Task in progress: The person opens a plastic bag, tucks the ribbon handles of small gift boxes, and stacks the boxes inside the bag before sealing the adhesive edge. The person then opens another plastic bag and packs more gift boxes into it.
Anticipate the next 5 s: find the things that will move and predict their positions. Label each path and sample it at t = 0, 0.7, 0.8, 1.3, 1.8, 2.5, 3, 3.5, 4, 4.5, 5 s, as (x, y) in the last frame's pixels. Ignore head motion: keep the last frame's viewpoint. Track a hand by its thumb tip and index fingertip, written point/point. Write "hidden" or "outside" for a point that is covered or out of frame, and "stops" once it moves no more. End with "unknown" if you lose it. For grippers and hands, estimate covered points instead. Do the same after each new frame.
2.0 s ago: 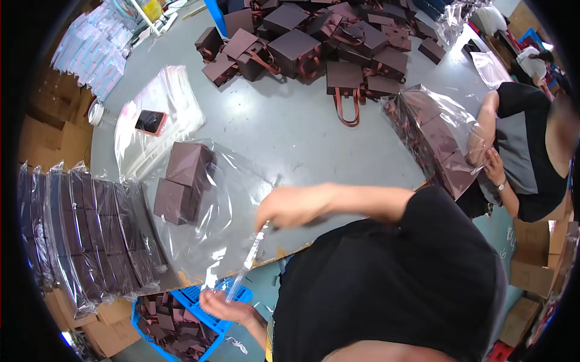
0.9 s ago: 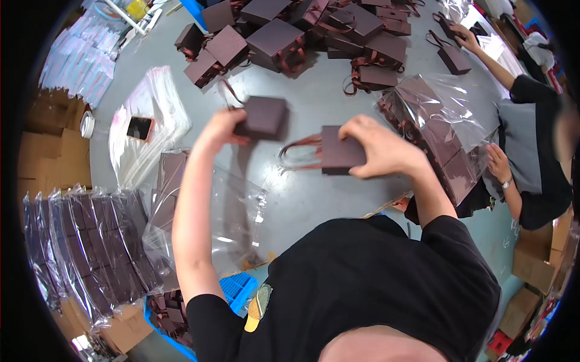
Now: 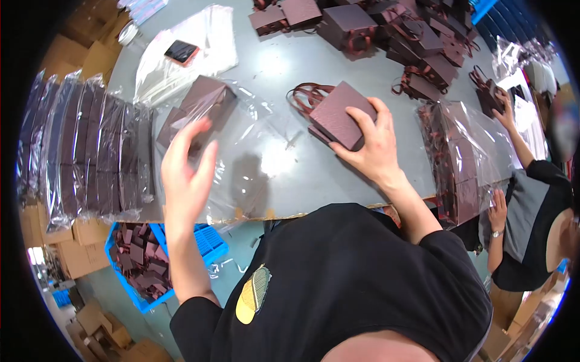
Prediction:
clear plastic bag: (217, 154) (210, 161) (209, 158) (208, 152) (203, 149) (214, 147) (222, 148) (224, 148) (220, 149) (210, 152) (215, 152)
brown gift box with ribbon handles: (343, 113) (240, 203) (207, 195) (201, 196) (181, 180) (188, 179) (186, 181) (177, 180) (174, 180) (174, 181) (165, 172)
brown gift box with ribbon handles: (324, 137) (249, 227) (215, 214) (206, 199) (200, 188) (207, 187) (207, 189) (199, 191) (192, 189) (186, 187) (180, 186)
left hand: (210, 147)/(204, 120) (198, 219)/(195, 221) (198, 223)/(196, 226) (192, 210)/(186, 208) (197, 204)/(189, 202) (208, 219)/(208, 222) (212, 218)/(211, 222) (219, 218)/(220, 221) (220, 219)/(217, 219) (200, 212)/(195, 208) (213, 219)/(214, 219)
right hand: (339, 144)/(349, 108) (275, 217)/(243, 186) (233, 208)/(206, 174) (229, 217)/(197, 194) (209, 200)/(184, 175) (229, 162)/(210, 136) (211, 199)/(192, 166) (201, 200)/(174, 175) (198, 208)/(174, 175) (198, 192)/(178, 181) (198, 192)/(193, 183)

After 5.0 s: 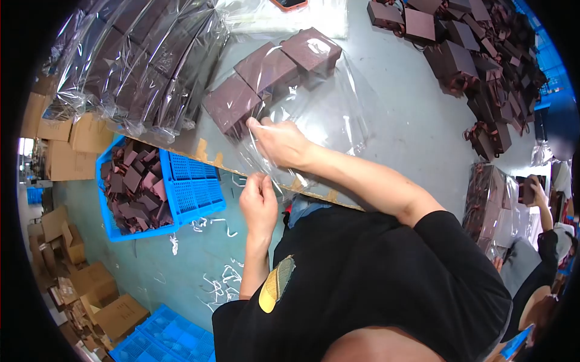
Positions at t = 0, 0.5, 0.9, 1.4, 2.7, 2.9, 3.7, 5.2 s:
clear plastic bag: (290, 109) (277, 105) (281, 107) (276, 107) (298, 104) (298, 104) (298, 104) (293, 96)
brown gift box with ribbon handles: (243, 127) (239, 114) stops
brown gift box with ribbon handles: (451, 63) (451, 63) (456, 61) (388, 101) (396, 134) (398, 137) (397, 151) (314, 169)
brown gift box with ribbon handles: hidden hidden hidden hidden (460, 154) (468, 141) (428, 138) (328, 142)
left hand: (266, 178)/(266, 179) (258, 173)/(258, 175) (263, 171)/(260, 170) (264, 174)/(255, 168) (410, 144)/(406, 124) (403, 173)/(408, 137) (393, 168)/(400, 137) (298, 103)/(301, 95)
right hand: (259, 142)/(258, 129) (262, 146)/(255, 125) (458, 46)/(473, 44) (397, 95)/(415, 85) (452, 163)/(472, 151) (460, 153)/(481, 140) (418, 164)/(434, 133) (324, 158)/(339, 120)

